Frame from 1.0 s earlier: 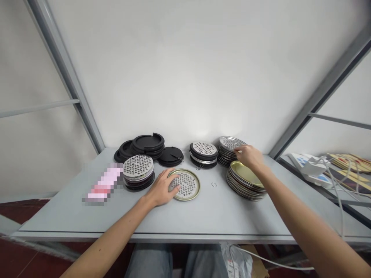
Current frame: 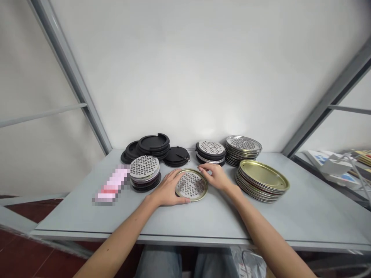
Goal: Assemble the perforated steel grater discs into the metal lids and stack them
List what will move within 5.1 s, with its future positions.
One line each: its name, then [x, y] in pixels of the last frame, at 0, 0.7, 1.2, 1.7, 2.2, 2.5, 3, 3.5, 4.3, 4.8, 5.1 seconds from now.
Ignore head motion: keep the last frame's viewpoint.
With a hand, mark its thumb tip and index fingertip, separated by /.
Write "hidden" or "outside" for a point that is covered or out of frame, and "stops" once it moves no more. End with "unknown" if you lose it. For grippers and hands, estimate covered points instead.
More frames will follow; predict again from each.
gold metal lid: [191, 185] [191, 183] [191, 185] [192, 185] [191, 184] [191, 184] [192, 183] [194, 183] [196, 188] stops
right hand: [201, 170]/[197, 171] [213, 177]/[208, 175] [208, 177]/[204, 174] [209, 178]/[207, 178] [214, 181]/[213, 179] [214, 180]/[213, 179] [210, 183]/[209, 182] [211, 169]/[209, 169] [201, 173]/[198, 174] stops

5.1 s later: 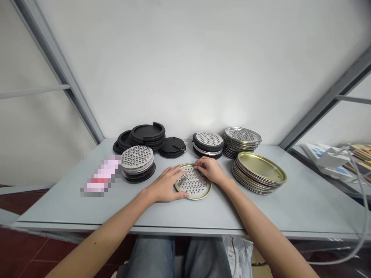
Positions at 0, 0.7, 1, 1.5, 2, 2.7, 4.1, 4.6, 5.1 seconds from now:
right hand: [197, 166]/[195, 167] [198, 166]/[194, 168] [197, 166]/[194, 168] [196, 166]/[195, 167] [197, 165]/[197, 168] [196, 165]/[194, 166] [196, 166]/[196, 168] [197, 165]/[196, 167] [203, 161]/[203, 163]

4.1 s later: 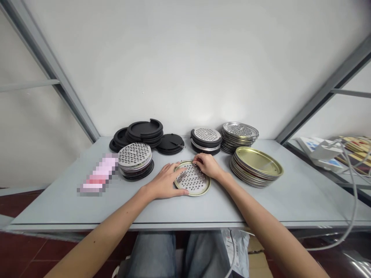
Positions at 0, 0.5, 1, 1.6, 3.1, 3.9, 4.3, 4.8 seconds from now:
perforated steel grater disc: [192, 178] [192, 178] [192, 178] [192, 178] [194, 178] [191, 162] [186, 165] [183, 164]
right hand: [195, 162]/[194, 164] [195, 161]/[195, 163] [202, 157]/[202, 159] [198, 164]/[192, 164] [197, 162]/[195, 158] [203, 151]/[203, 147] [195, 157]/[194, 151] [200, 152]/[198, 149]

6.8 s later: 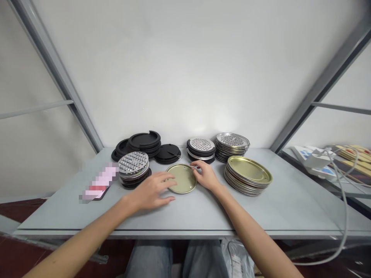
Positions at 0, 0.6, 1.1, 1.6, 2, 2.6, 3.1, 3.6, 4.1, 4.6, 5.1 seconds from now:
gold metal lid: [181, 178] [180, 175] [183, 170] [259, 160] [248, 167] stops
black plastic round holder: [201, 150] [201, 150] [201, 150] [201, 150] [201, 150] [201, 150] [201, 150] [201, 150] [196, 150] [196, 152] [193, 154]
silver perforated steel cover: [202, 144] [202, 144] [202, 144] [202, 144] [202, 144] [202, 144] [202, 144] [202, 144] [198, 144] [197, 146] [194, 153]
small metal ring clip: hidden hidden hidden [198, 174] [198, 174] [197, 170] [195, 167] hidden hidden hidden hidden
left hand: [172, 196]/[177, 183] [180, 189]/[185, 183] [169, 174]/[170, 162] [173, 177]/[178, 176] [173, 177]/[177, 180] [172, 180]/[178, 179] [174, 177]/[179, 175] [176, 168]/[177, 158] [176, 170]/[179, 163] [175, 175]/[180, 169] [176, 171]/[166, 152]
right hand: [194, 168]/[190, 167] [193, 169]/[188, 170] [187, 182]/[181, 178] [247, 164]/[245, 161] [237, 172]/[235, 170] [198, 163]/[194, 162] [198, 173]/[195, 169] [208, 172]/[205, 170] [196, 157]/[198, 145] [195, 157]/[195, 150] [202, 153]/[202, 147]

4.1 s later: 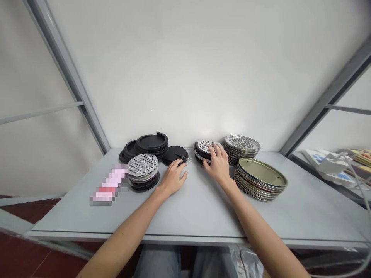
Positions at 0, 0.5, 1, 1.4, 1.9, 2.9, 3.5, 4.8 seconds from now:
black plastic round holder: [206, 152] [206, 154] [204, 157] [195, 167] [200, 177] [199, 182] [199, 184] [202, 180]
silver perforated steel cover: [208, 146] [206, 148] [203, 156] [201, 163] [197, 173] [195, 178] [194, 181] [194, 177]
yellow-rimmed lid with grater disc: hidden hidden hidden [178, 165] [191, 180] hidden hidden hidden
left hand: [186, 173]/[188, 165] [185, 178]/[190, 172] [186, 174]/[177, 154] [184, 171]/[181, 161] [185, 178]/[192, 174] [193, 193]/[192, 172] [194, 198]/[189, 167] [195, 194]/[189, 165]
right hand: [206, 159]/[208, 148] [205, 160]/[204, 153] [214, 156]/[214, 150] [210, 161]/[202, 156] [204, 161]/[199, 162] [200, 198]/[192, 170] [201, 205]/[192, 171] [204, 198]/[200, 160]

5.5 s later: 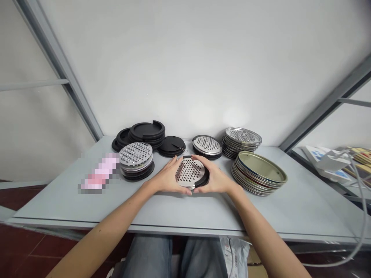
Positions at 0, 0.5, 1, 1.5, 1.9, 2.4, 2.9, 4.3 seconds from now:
black plastic round holder: [198, 175] [198, 174] [200, 171] [212, 164] [209, 164] [212, 163] [220, 153] [204, 136]
silver perforated steel cover: [190, 171] [189, 171] [189, 169] [189, 168] [188, 170] [184, 165] [183, 165] [186, 175]
left hand: [188, 196]/[184, 157] [189, 194]/[185, 162] [188, 191]/[186, 160] [183, 194]/[187, 158] [186, 192]/[185, 159] [182, 187]/[180, 154] [183, 188]/[180, 155] [176, 150]/[187, 141]
right hand: [196, 193]/[193, 155] [195, 192]/[193, 154] [199, 186]/[196, 155] [214, 171]/[212, 155] [211, 173]/[212, 158] [223, 166]/[221, 153] [233, 159]/[236, 147] [230, 148]/[208, 148]

